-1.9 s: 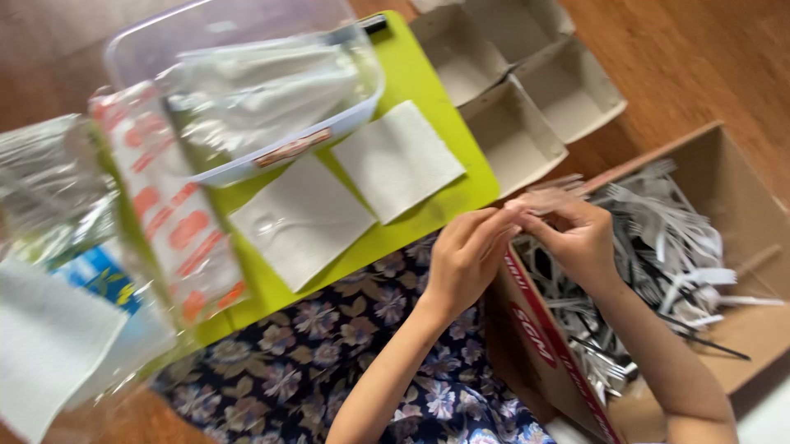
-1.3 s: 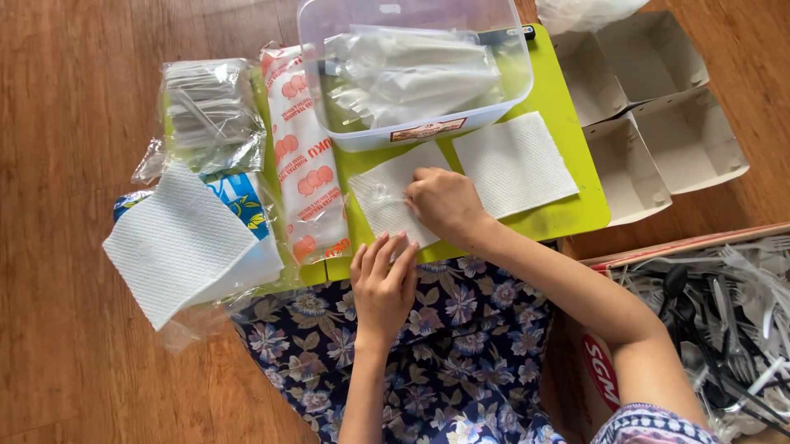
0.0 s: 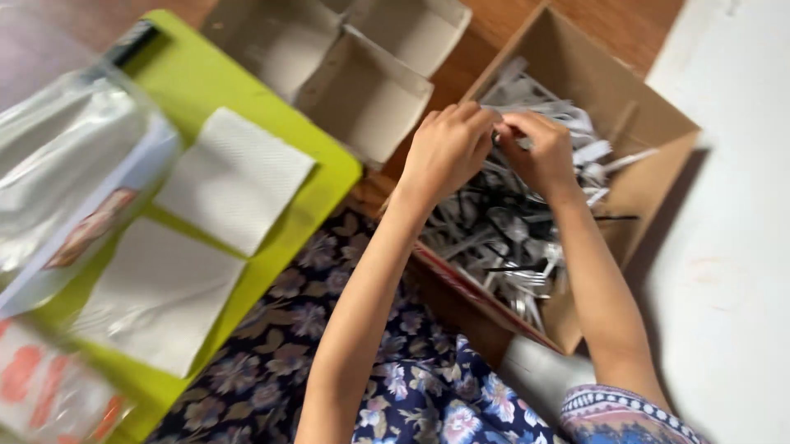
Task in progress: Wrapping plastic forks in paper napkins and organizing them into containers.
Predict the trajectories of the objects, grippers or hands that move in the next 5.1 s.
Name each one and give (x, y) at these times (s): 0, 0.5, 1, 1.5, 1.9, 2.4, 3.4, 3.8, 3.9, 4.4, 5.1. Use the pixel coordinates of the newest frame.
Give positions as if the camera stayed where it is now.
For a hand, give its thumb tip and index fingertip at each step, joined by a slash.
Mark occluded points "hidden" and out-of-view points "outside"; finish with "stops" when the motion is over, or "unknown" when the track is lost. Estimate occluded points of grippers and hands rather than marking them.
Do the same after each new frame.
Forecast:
clear plastic fork: hidden hidden hidden (531, 168) (534, 126) (539, 153) (498, 158) (481, 165) (476, 167) (484, 183) (487, 179)
left hand: (490, 135)/(489, 130) (501, 196)/(499, 168) (510, 194)/(507, 191) (467, 243)/(469, 248) (481, 256)/(467, 241) (478, 229)/(483, 217) (464, 180)/(460, 161) (457, 173)/(459, 159) (453, 172)/(458, 162) (479, 180)/(458, 154) (460, 177)/(451, 152)
right hand: (492, 125)/(490, 123) (536, 170)/(539, 171) (524, 202)/(524, 196) (551, 180)/(554, 185) (552, 149)/(554, 153) (567, 124)/(562, 124) (501, 176)/(490, 149) (483, 177)/(471, 165) (483, 179)/(471, 164) (496, 189)/(473, 186) (492, 177)/(472, 167)

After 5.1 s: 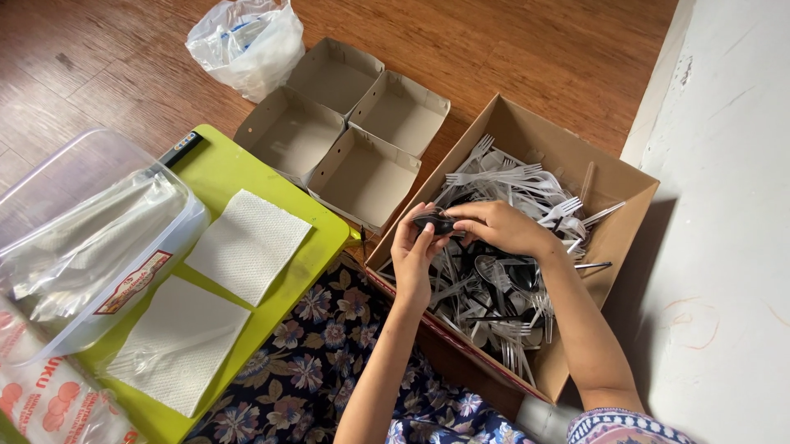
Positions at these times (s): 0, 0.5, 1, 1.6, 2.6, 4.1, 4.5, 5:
clear plastic fork: (454, 224) (450, 223) (462, 217) (463, 204) (458, 234) (458, 232) (441, 229) (318, 268)
black plastic spoon: (444, 224) (443, 222) (465, 232) (465, 232) hidden hidden hidden hidden
left hand: (429, 224)/(422, 204) (430, 224)/(417, 204) (454, 245)/(427, 214) (475, 282)/(472, 266) (426, 240)/(438, 246) (447, 233)/(434, 220) (433, 234)/(422, 217) (302, 280)/(269, 261)
right hand: (457, 223)/(441, 215) (459, 224)/(453, 221) (470, 218)/(469, 216) (471, 207)/(468, 203) (467, 230)/(460, 230) (478, 234)/(469, 233) (461, 238)/(447, 230) (343, 268)/(325, 257)

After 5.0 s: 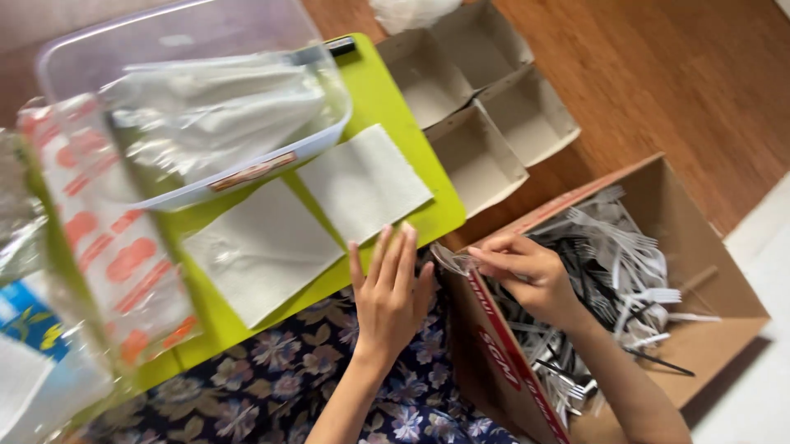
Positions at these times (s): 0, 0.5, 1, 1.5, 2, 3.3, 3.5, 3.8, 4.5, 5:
clear plastic fork: (472, 265) (360, 191) (368, 192) (373, 197) stops
left hand: (434, 263)/(415, 229) (405, 265)/(375, 234) (404, 265)/(377, 232) (407, 261)/(383, 235) (288, 307)/(274, 291) (280, 326)/(279, 304) (284, 335)/(286, 307) (270, 308)/(245, 277) (270, 303)/(227, 261) (267, 307)/(241, 250)
right hand: (476, 269)/(469, 252) (362, 195)/(350, 171) (371, 194)/(359, 170) (431, 145)/(417, 128) (284, 277)/(267, 255) (265, 230)/(236, 201) (305, 249)/(272, 222) (291, 257)/(268, 238) (285, 258)/(267, 252) (273, 261)/(254, 253)

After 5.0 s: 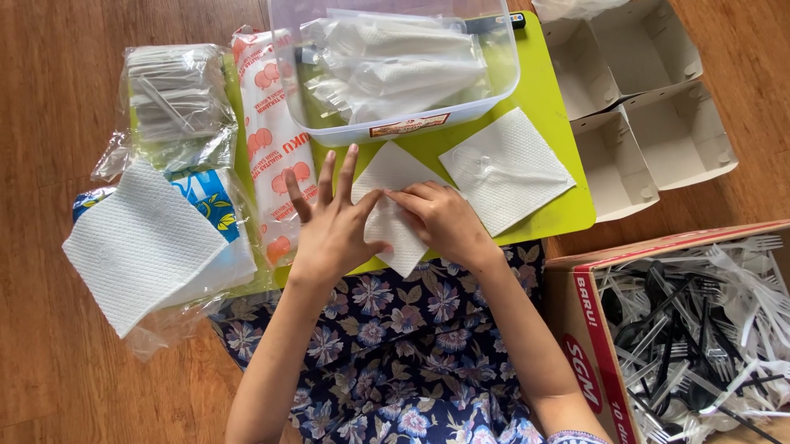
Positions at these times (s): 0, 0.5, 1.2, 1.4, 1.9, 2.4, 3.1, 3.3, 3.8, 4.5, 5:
white paper napkin: (394, 207) (396, 206) (405, 211) (404, 212) (401, 200) (398, 186) (402, 187) (403, 186) (400, 184) (400, 189) (400, 223)
left hand: (387, 252)/(379, 195) (380, 251)/(379, 196) (390, 222)/(397, 210) (388, 217)/(397, 206) (378, 217)/(388, 223) (369, 200)/(380, 202) (366, 203)/(376, 200) (353, 200)/(374, 186) (379, 223)/(382, 200) (385, 252)/(386, 208) (379, 267)/(394, 241)
right hand: (403, 212)/(391, 200) (413, 240)/(394, 218) (410, 262)/(406, 260) (410, 261)/(405, 260) (414, 239)/(403, 240) (399, 194)/(395, 191) (408, 225)/(397, 203) (409, 225)/(395, 203) (407, 228)/(395, 204) (399, 234)/(397, 212) (421, 258)/(405, 240)

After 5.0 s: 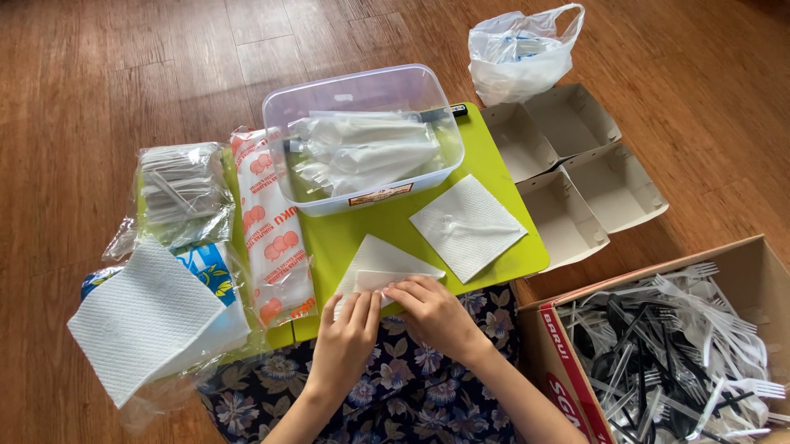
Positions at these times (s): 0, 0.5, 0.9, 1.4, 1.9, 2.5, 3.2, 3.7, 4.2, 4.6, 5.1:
left hand: (365, 318)/(377, 292) (373, 318)/(383, 296) (359, 331)/(373, 312) (351, 331)/(367, 310) (366, 317)/(368, 307) (353, 338)/(365, 315) (353, 322)/(354, 309) (348, 314)/(348, 307) (346, 301)/(357, 299) (345, 306)/(356, 292) (346, 294)/(350, 290)
right hand: (402, 306)/(386, 290) (399, 306)/(390, 302) (400, 309)/(394, 301) (397, 308)/(393, 301) (400, 304)/(395, 299) (402, 310)/(398, 302) (403, 304)/(401, 298) (404, 302)/(403, 300) (395, 295)/(394, 297) (399, 297)/(397, 290) (404, 289)/(396, 288)

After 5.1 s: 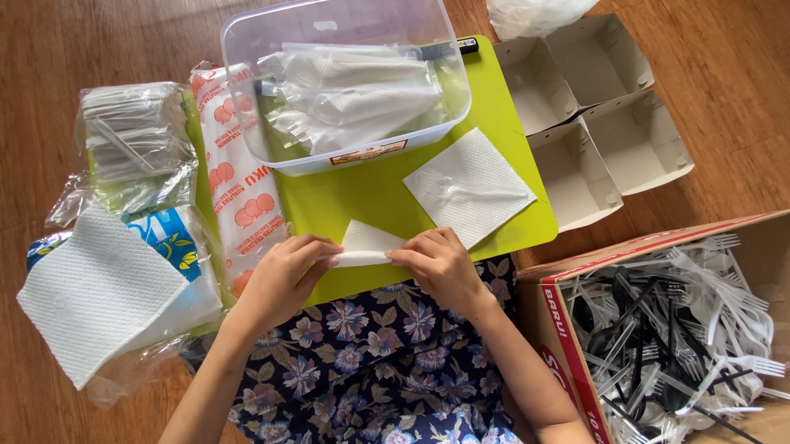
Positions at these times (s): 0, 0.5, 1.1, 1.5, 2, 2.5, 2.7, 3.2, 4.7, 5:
white paper napkin: (365, 249) (367, 242) (366, 239) (350, 253) (362, 261) (378, 273) (381, 280) (397, 293) (408, 297) (403, 298)
left hand: (334, 261)/(338, 257) (340, 256)/(350, 244) (341, 251)/(356, 235) (371, 300)/(361, 274) (376, 287)/(375, 267) (375, 283)/(382, 267) (378, 296)/(386, 273) (392, 303)/(390, 275) (302, 301)/(277, 287) (279, 293)/(271, 278)
right hand: (398, 257)/(389, 256) (394, 251)/(394, 247) (393, 251)/(390, 246) (388, 270)/(387, 256) (400, 287)/(399, 276) (401, 300)/(399, 293) (406, 309)/(404, 309) (416, 319)/(410, 320) (414, 301)/(415, 279) (409, 298)/(411, 291)

